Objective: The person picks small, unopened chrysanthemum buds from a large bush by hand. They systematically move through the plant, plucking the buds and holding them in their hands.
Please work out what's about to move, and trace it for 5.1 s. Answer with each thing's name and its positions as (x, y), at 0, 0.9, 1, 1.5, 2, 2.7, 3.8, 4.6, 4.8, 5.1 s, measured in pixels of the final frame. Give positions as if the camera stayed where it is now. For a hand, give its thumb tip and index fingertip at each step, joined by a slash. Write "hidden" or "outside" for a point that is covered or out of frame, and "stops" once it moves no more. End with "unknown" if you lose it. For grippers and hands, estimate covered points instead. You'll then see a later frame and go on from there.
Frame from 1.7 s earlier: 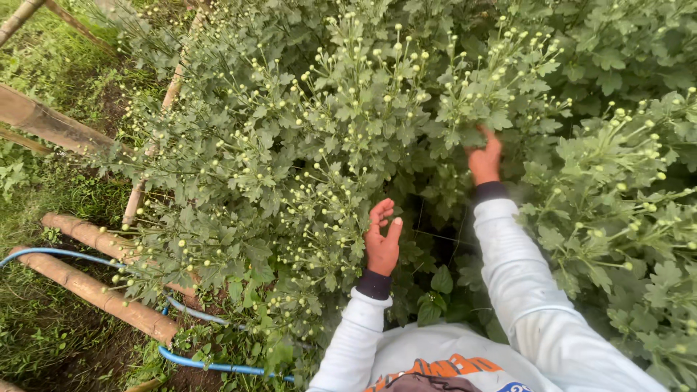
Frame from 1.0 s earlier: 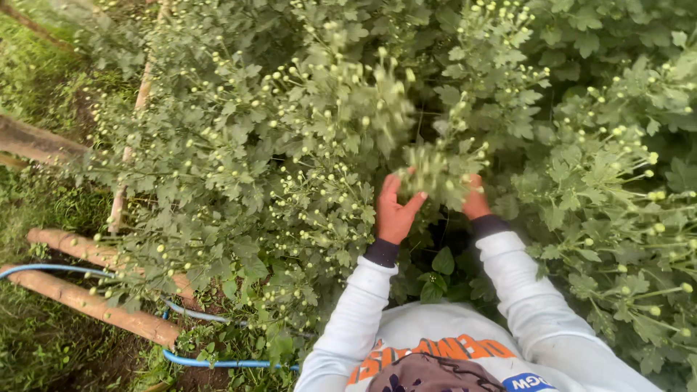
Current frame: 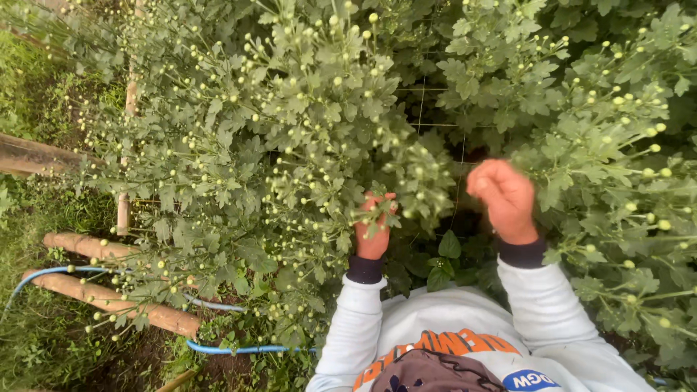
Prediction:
leafy chrysanthemum stem with buds: (412, 180) (416, 191) (420, 197) (431, 203) (442, 209) (440, 210) (437, 214) (430, 209) (429, 176) (416, 164)
left hand: (385, 202)/(384, 212) (393, 218)/(386, 208) (402, 219)/(397, 217) (403, 226)/(402, 224) (416, 230)/(416, 228) (420, 232)/(418, 226) (408, 239)/(417, 228) (410, 231)/(409, 228) (409, 210)/(404, 197) (398, 188)/(392, 185)
right hand: (475, 176)/(472, 187) (466, 175)/(470, 168) (457, 186)/(461, 175) (471, 197)/(473, 203) (469, 173)/(463, 172) (434, 190)/(435, 182) (427, 192)/(434, 185) (460, 176)/(453, 185) (487, 164)/(480, 174) (480, 177)/(479, 177)

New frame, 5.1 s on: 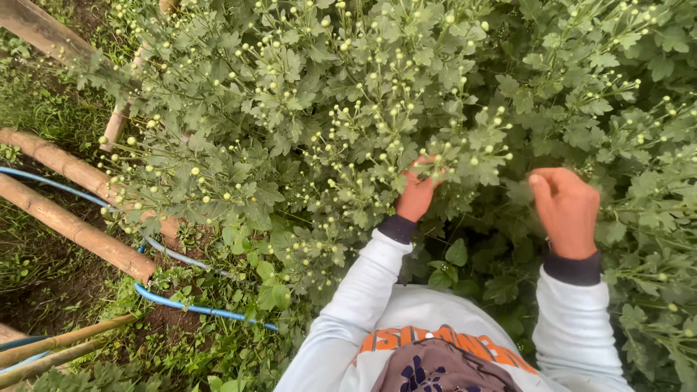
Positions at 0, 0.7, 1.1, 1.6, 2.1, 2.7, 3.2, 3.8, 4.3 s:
leafy chrysanthemum stem with buds: (470, 152) (510, 136) (509, 147) (503, 162) (489, 145) (487, 142) (494, 161) (492, 158) (493, 165)
left hand: (444, 171)/(439, 167) (463, 177)/(475, 162) (476, 177)/(474, 184) (472, 188)/(465, 192) (457, 166)/(456, 170) (452, 164)/(455, 174) (467, 180)/(455, 191) (471, 191)/(461, 196) (469, 180)/(458, 192)
right hand: (538, 178)/(535, 178) (504, 178)/(513, 162) (507, 179)/(509, 180) (491, 193)/(494, 195) (455, 219)/(453, 220) (464, 202)/(462, 207) (493, 192)/(494, 200) (475, 191)/(469, 183) (507, 207)/(504, 213)

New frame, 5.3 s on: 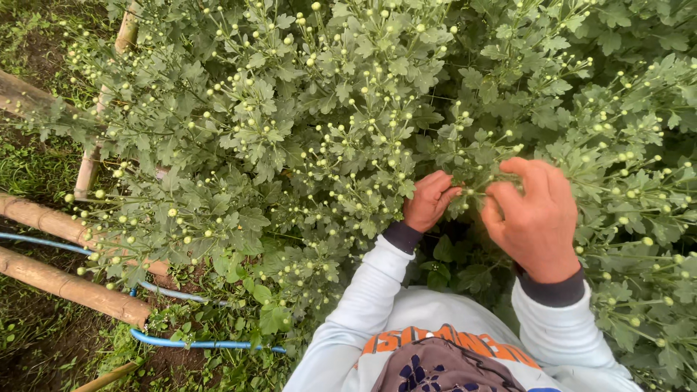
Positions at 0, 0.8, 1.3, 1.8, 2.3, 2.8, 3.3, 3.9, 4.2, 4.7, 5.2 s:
leafy chrysanthemum stem with buds: (477, 158) (483, 90) (522, 86) (567, 76) (644, 109) (644, 109) hidden hidden hidden hidden hidden
leafy chrysanthemum stem with buds: hidden hidden hidden hidden (523, 30) (523, 30) (518, 20) (530, 112) (515, 99) (513, 95) (503, 100)
left hand: (461, 189)/(448, 194) (393, 163)/(395, 145) (396, 177)/(401, 162) (412, 165)/(414, 152) (492, 156)/(498, 141) (497, 99)/(483, 71) (482, 118)/(464, 97) (505, 124)/(498, 109) (490, 106)/(482, 105) (498, 104)/(492, 104) (479, 109)/(477, 110)
right hand: (500, 188)/(500, 193) (409, 216)/(408, 202) (449, 133)/(459, 121) (526, 134)/(530, 129) (486, 122)/(488, 112) (507, 103)/(507, 94) (503, 67)/(511, 64) (498, 144)/(511, 141) (514, 135)/(522, 138) (490, 130)/(509, 123) (498, 141)/(502, 137)

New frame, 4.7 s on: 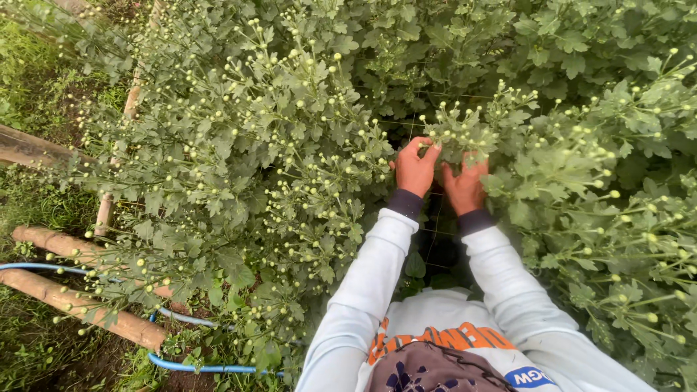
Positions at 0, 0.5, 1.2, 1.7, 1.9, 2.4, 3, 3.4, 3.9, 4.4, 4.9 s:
leafy chrysanthemum stem with buds: (457, 133) (447, 139) (446, 158) (435, 155) (436, 157) (444, 162) (444, 168) (447, 173) (450, 180) (449, 188) (449, 190)
left hand: (437, 145)/(434, 144) (425, 149)/(425, 148) (423, 166)/(425, 162) (409, 164)/(405, 157) (413, 167)/(413, 163) (419, 169)/(420, 168) (422, 174)/(420, 163) (419, 178)/(418, 172) (421, 187)/(420, 175) (425, 194)/(427, 181) (425, 192)/(432, 181)
right hand: (444, 165)/(462, 157) (446, 177)/(451, 173) (477, 175)/(479, 177) (466, 168)/(464, 159) (453, 174)/(451, 165) (450, 169)/(451, 164) (452, 185)/(448, 185) (488, 162)/(484, 160) (472, 157)/(463, 153) (451, 163)/(450, 164) (461, 164)/(454, 165)

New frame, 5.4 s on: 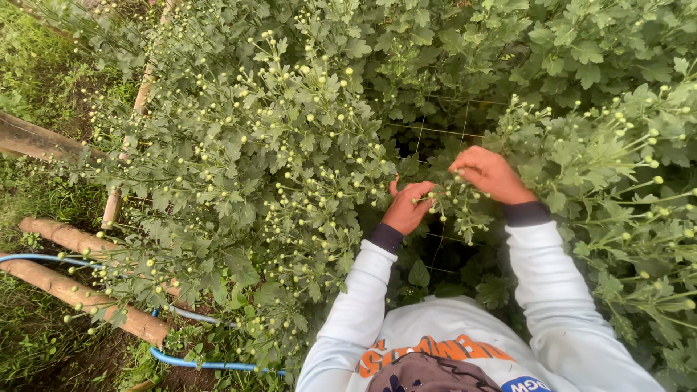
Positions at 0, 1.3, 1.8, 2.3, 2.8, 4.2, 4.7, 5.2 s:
leafy chrysanthemum stem with buds: (457, 196) (457, 198) (457, 198) (461, 192) (461, 162) (468, 166) (470, 169) (522, 93)
left hand: (433, 198)/(438, 189) (433, 199)/(433, 187) (432, 195)/(435, 185) (440, 192)/(442, 187) (431, 169)/(431, 166) (447, 179)/(448, 174) (456, 188)/(459, 181) (399, 160)/(376, 140)
right hand: (459, 172)/(454, 170) (460, 181)/(448, 169) (459, 176)/(460, 173) (463, 159)/(462, 148) (443, 216)/(432, 207) (450, 194)/(444, 192) (460, 194)/(474, 200) (421, 203)/(422, 190)

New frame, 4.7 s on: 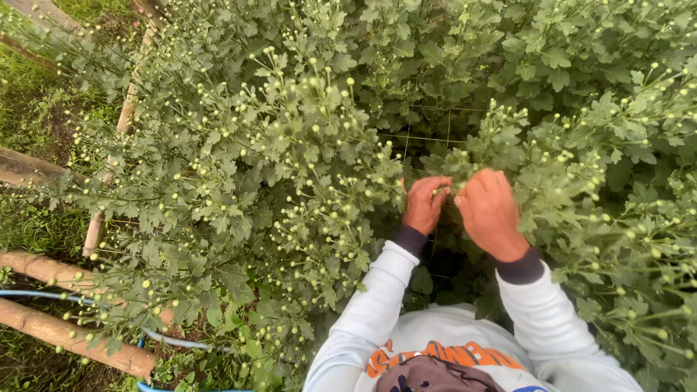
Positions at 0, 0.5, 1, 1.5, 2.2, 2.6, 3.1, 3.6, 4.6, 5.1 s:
leafy chrysanthemum stem with buds: (462, 169) (506, 95) (498, 69) hidden hidden hidden hidden hidden hidden hidden
chrysanthemum stem with long bud stalks: hidden hidden hidden outside (440, 57) (410, 152) (421, 141) (417, 166) (395, 132) (408, 148)
left hand: (449, 189)/(451, 182) (394, 163)/(370, 146) (405, 173)/(371, 156) (392, 165)/(345, 161) (381, 162)/(349, 141) (394, 155)/(387, 143) (414, 191)/(415, 172) (406, 188)/(405, 175) (373, 164)/(372, 154) (396, 168)/(393, 156)
right hand: (456, 192)/(469, 198) (416, 205)/(416, 193) (440, 120)/(445, 114) (477, 72)/(520, 48) (443, 95)/(442, 81) (434, 145)/(432, 145) (423, 125)/(418, 124) (412, 131)/(420, 131) (441, 115)/(438, 116) (411, 137)/(417, 126)

